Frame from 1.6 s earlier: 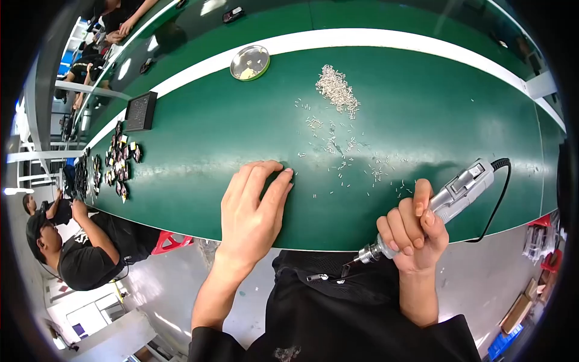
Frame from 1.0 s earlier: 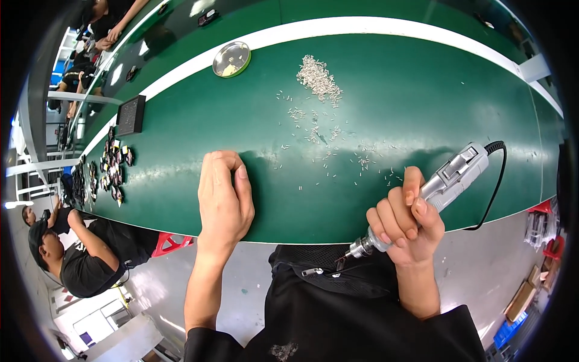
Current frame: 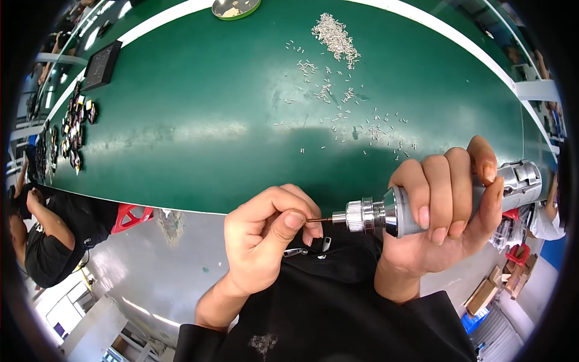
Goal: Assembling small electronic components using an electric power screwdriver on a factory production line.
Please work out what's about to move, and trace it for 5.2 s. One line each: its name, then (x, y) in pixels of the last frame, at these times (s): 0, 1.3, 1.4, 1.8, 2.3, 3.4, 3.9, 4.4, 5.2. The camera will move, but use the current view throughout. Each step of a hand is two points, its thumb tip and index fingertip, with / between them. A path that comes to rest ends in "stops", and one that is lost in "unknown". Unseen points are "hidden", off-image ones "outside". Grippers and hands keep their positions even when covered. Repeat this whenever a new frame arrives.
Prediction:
grey electric screwdriver: (443, 203) (359, 159) (350, 149) (362, 155) (376, 164) (364, 226) (412, 167) (402, 161) (384, 145)
small black and red electronic component: hidden (98, 40) (98, 40) (94, 42) (205, 91) (301, 184) (302, 190) (305, 191) (306, 193)
left hand: (298, 211)/(310, 219) (93, 52)/(84, 53) (101, 46)/(88, 47) (96, 44)/(91, 41) (181, 106)/(210, 64) (281, 205)/(284, 180) (278, 208)/(284, 183) (278, 204)/(285, 183) (276, 210)/(288, 186)
right hand: (503, 183)/(490, 180) (344, 159)/(336, 154) (325, 165)/(322, 158) (319, 166)/(322, 161) (344, 182)/(343, 173) (332, 235)/(330, 223) (493, 162)/(426, 158) (492, 145)/(420, 143) (450, 114)/(398, 138)

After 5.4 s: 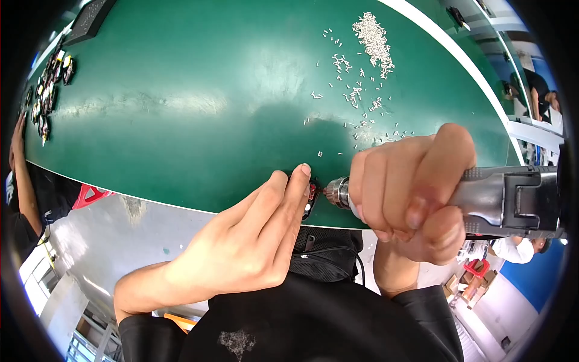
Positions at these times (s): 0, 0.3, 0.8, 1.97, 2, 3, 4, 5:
grey electric screwdriver: (443, 197) (465, 180) (495, 216) (456, 209) (457, 211) (458, 232) (446, 193) (395, 180)
small black and red electronic component: (309, 199) (303, 198) (97, 122) hidden hidden hidden hidden hidden
left hand: (272, 217)/(290, 189) (264, 223)/(288, 188) (120, 140)/(105, 104) (263, 163)/(271, 162) (267, 173)/(276, 171) (313, 231)/(321, 235) (327, 201)/(326, 189) unknown
right hand: (458, 217)/(428, 196) (371, 200)/(389, 184) (502, 231)/(495, 220) (470, 200)/(459, 206) (473, 201)/(462, 207) (518, 228)/(508, 221) (496, 177)/(487, 173) (279, 198)/(299, 163)

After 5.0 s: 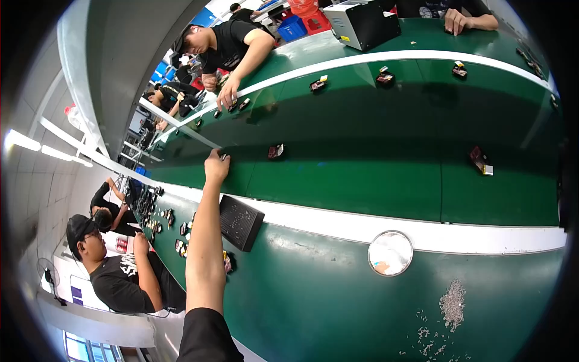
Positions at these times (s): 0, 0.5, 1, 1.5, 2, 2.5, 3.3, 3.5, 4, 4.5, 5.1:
small black and red electronic component: (222, 156) (334, 285) outside outside outside outside outside outside (244, 307) hidden hidden
left hand: (229, 157)/(217, 150) (310, 291)/(334, 272) outside/(364, 361) outside outside outside outside outside (270, 323)/(255, 310) (382, 356)/(395, 354) outside

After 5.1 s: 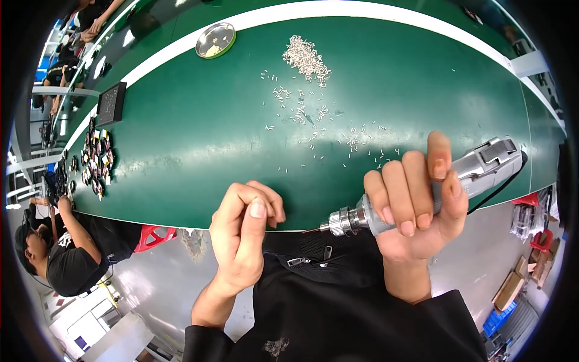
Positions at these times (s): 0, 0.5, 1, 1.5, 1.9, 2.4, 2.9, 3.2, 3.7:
grey electric screwdriver: (427, 190) (404, 211) (401, 193) (398, 166) (342, 164) (328, 163) (313, 161) (304, 160) (342, 229)
small black and red electronic component: hidden hidden hidden hidden (86, 75) (100, 82) (106, 63) (154, 111) (223, 182)
left hand: (263, 201)/(269, 210) (276, 226)/(288, 231) (297, 216)/(291, 217) (260, 208)/(262, 180) (108, 118)/(108, 110) (104, 84)/(92, 85) (107, 74)/(105, 62) (173, 151)/(179, 112) (241, 191)/(243, 170)
right hand: (452, 174)/(436, 174) (474, 186)/(454, 184) (469, 166)/(448, 165) (447, 128)/(429, 130) (345, 153)/(348, 151) (261, 191)/(279, 170) (268, 169)/(285, 163) (277, 182)/(290, 165) (326, 241)/(329, 225)

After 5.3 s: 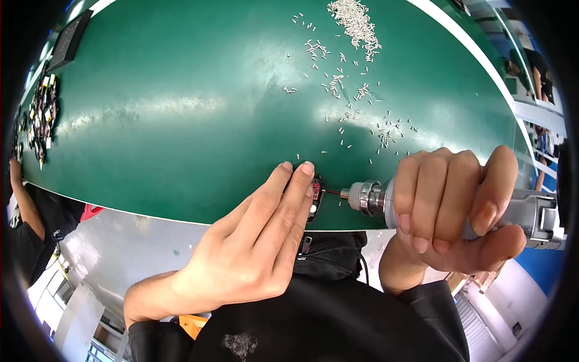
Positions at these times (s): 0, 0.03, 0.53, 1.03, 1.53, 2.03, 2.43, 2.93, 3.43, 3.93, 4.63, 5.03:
grey electric screwdriver: (457, 210) (456, 209) (452, 203) (461, 241) (475, 212) (463, 212) (467, 216) (418, 232) (427, 226) (460, 259) (461, 247) (458, 239)
small black and red electronic component: (314, 197) (314, 197) (311, 199) (299, 224) (35, 115) hidden hidden hidden hidden hidden hidden hidden
left hand: (277, 220)/(295, 189) (278, 219)/(296, 188) (280, 221)/(298, 189) (277, 222)/(293, 195) (134, 128)/(120, 94) (270, 158)/(291, 149) (235, 166)/(237, 172) (230, 205)/(226, 208) (261, 216)/(250, 224) (290, 230)/(297, 246) (312, 228)/(315, 256) (324, 221)/(315, 238)
right hand: (520, 253)/(481, 219) (520, 248)/(480, 214) (487, 241)/(453, 209) (420, 295)/(427, 249) (480, 217)/(469, 209) (468, 208)/(456, 208) (472, 212)/(463, 214) (386, 247)/(371, 240) (398, 226)/(377, 223) (522, 250)/(510, 252) (526, 233)/(512, 237) (520, 224)/(504, 231)

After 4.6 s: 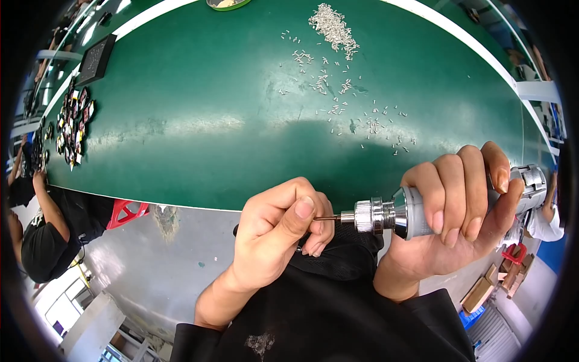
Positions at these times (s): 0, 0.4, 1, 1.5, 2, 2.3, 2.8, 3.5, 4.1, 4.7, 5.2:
grey electric screwdriver: (451, 205) (447, 197) (441, 161) (343, 145) (356, 140) (364, 136) (382, 208) (369, 210) (431, 174) (362, 236) (370, 221)
small black and red electronic component: hidden hidden hidden (91, 22) (90, 38) (166, 24) (274, 145) (301, 165) (299, 178) (302, 178) (292, 185)
left hand: (304, 193)/(312, 226) (321, 195)/(316, 214) (213, 156)/(241, 133) (90, 44)/(84, 36) (96, 39)/(94, 30) (160, 49)/(170, 10) (252, 161)/(273, 130) (287, 184)/(286, 167) (286, 187)/(288, 173) (286, 189)/(288, 172) (276, 200)/(283, 177)
right hand: (522, 180)/(504, 183) (513, 173)/(493, 178) (491, 129)/(472, 137) (329, 151)/(324, 142) (344, 165)/(335, 150) (347, 151)/(336, 144) (362, 226)/(366, 207) (325, 222)/(328, 207) (500, 152)/(466, 162) (315, 250)/(315, 239) (336, 240)/(333, 231)

